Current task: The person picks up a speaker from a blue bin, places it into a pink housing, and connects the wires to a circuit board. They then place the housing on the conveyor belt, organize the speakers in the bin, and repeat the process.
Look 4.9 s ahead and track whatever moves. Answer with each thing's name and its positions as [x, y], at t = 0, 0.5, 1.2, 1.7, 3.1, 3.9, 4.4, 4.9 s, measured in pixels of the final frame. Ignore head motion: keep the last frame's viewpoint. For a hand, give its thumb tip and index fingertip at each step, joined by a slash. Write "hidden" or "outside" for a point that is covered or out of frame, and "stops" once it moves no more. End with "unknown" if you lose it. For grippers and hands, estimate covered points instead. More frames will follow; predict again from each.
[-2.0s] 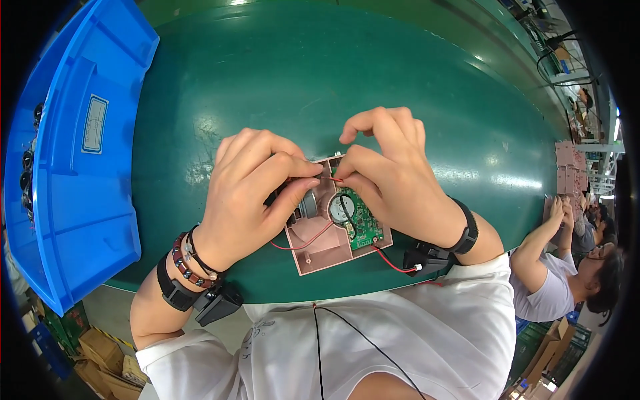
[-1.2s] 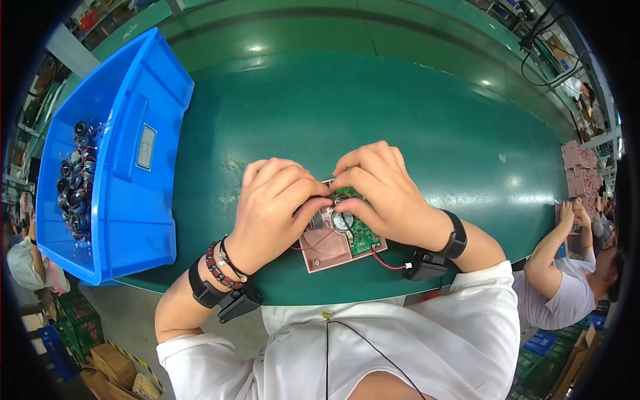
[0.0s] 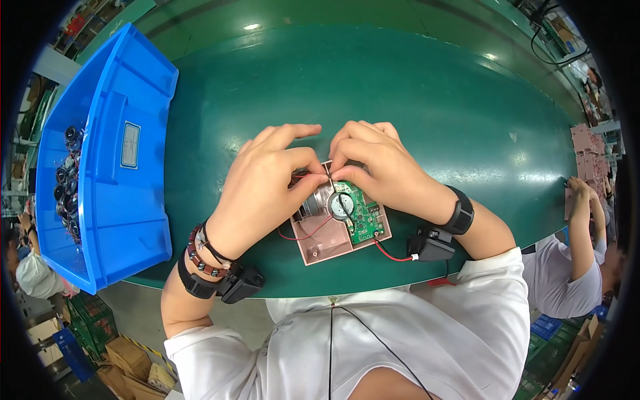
pink housing with circuit board: [336, 210] [333, 202] [480, 96] [499, 101] stops
round black speaker with wires: hidden hidden hidden hidden hidden hidden [78, 120] [82, 140]
round black speaker with wires: hidden hidden hidden hidden [73, 147] [76, 139] [64, 115] [71, 129]
left hand: [309, 181]/[311, 171] [270, 168]/[266, 151] unknown
right hand: [339, 179]/[341, 171] [343, 257]/[333, 247] [489, 116]/[488, 110] [313, 181]/[317, 174] [264, 208]/[260, 202] [261, 210]/[256, 203] [258, 212]/[255, 204] unknown

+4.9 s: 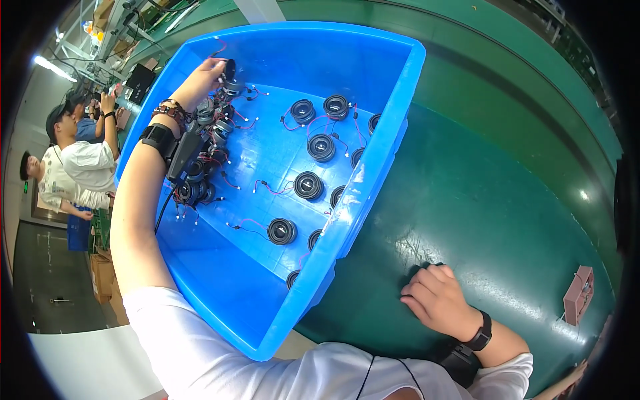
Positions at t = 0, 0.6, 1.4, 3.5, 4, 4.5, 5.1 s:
round black speaker with wires: [232, 87] [221, 85] [293, 141] [281, 151] stops
round black speaker with wires: [226, 69] [210, 69] [249, 86] [251, 170] [251, 170] [251, 170] [261, 187]
left hand: [225, 60]/[231, 59] [217, 59]/[207, 62] [256, 89]/[248, 77] [282, 166]/[300, 143] [286, 128]/[286, 112] [281, 109]/[281, 92] [274, 191]/[251, 181]

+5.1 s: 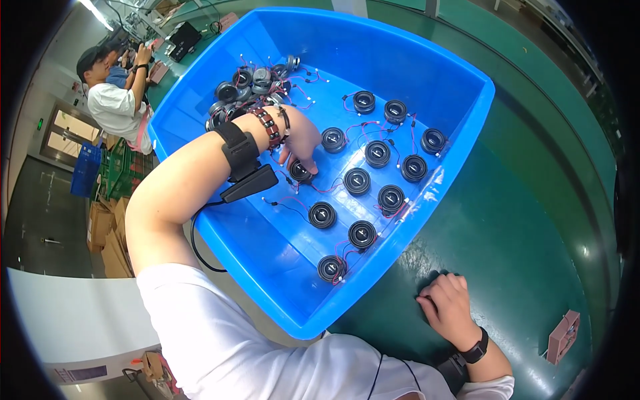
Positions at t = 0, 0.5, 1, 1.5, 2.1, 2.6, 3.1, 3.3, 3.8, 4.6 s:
round black speaker with wires: [333, 140] [333, 140] [333, 141] [333, 141] [343, 127] stops
round black speaker with wires: [301, 170] [302, 171] [302, 171] [302, 171] [302, 171] [306, 172] [315, 159] stops
left hand: [314, 177]/[290, 162] [323, 144]/[302, 131] [356, 114]/[365, 104] [346, 120]/[350, 104] [343, 144]/[339, 112] [294, 186]/[282, 167] [306, 136]/[292, 124] [285, 84]/[280, 67] [293, 75]/[280, 61] [300, 81]/[296, 61]

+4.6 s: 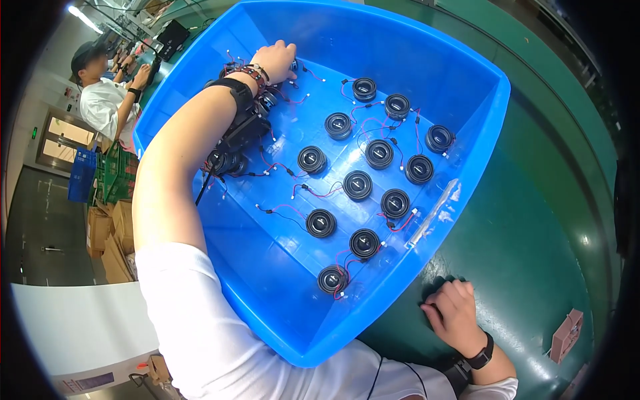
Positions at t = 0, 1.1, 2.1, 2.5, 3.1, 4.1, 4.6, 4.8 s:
round black speaker with wires: [291, 66] [269, 179] [263, 178] [267, 181] [273, 193] stops
round black speaker with wires: hidden [278, 65] [278, 65] [278, 65] [278, 65] [283, 57] [284, 103] [287, 145]
left hand: [295, 74]/[290, 54] [273, 189]/[270, 165] [252, 179]/[268, 183] [261, 189]/[280, 190] [269, 113]/[273, 105] [289, 65]/[282, 49] [276, 26]/[268, 15] [300, 9]/outside

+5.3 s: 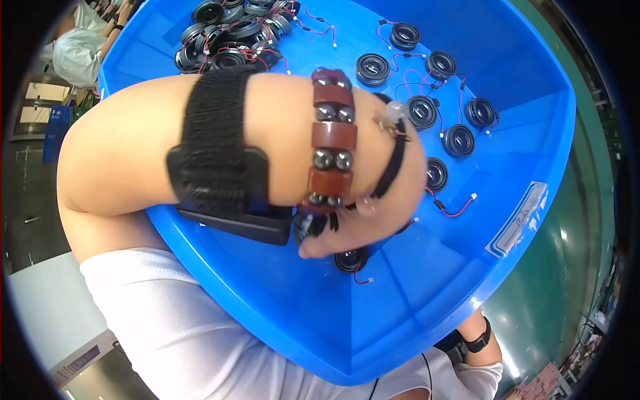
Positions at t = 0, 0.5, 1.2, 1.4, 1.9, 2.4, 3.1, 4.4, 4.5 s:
pink housing with circuit board: hidden [572, 141] [572, 141] [572, 141] [572, 141] [572, 141] [576, 204] [479, 361] [479, 362]
round black speaker with wires: [310, 228] [306, 189] [292, 193] [288, 194] [281, 196] stops
left hand: [315, 227]/[328, 206] [281, 201]/[308, 194] [278, 196]/[277, 193] [283, 197]/[285, 194] [304, 134]/[305, 124] unknown
right hand: [438, 291]/[440, 275] [430, 286]/[437, 283] [431, 287]/[438, 284] [431, 288]/[439, 283] [431, 285]/[438, 282] [396, 272]/[406, 269] [557, 189]/[569, 183] [436, 323]/[436, 325] [435, 325]/[435, 327]

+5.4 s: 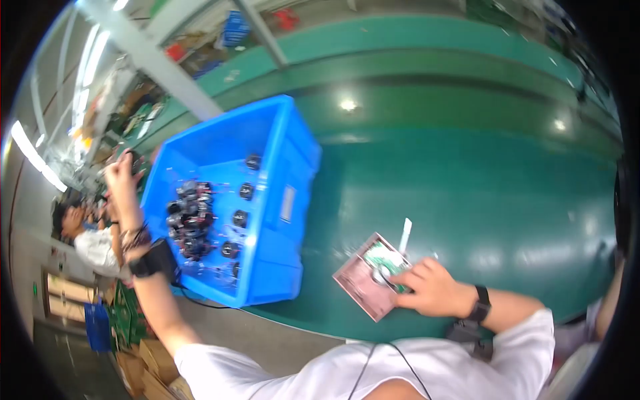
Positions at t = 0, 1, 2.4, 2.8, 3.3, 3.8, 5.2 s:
pink housing with circuit board: [374, 276] [425, 267] [423, 279] [419, 273] [420, 274] [418, 280] [422, 279]
round black speaker with wires: [130, 162] [417, 292] [410, 276] [416, 279] [413, 280] stops
left hand: [123, 159]/[121, 163] [411, 294]/[421, 283] [393, 321]/[391, 321] [408, 302]/[393, 268] [409, 299]/[401, 263] [397, 326]/[401, 309] [400, 326]/[395, 278]
right hand: [403, 298]/[395, 300] [420, 312]/[409, 258] [416, 294]/[416, 267] [422, 286]/[426, 279] [415, 297]/[417, 267] [418, 291]/[421, 263] [416, 293]/[418, 271]

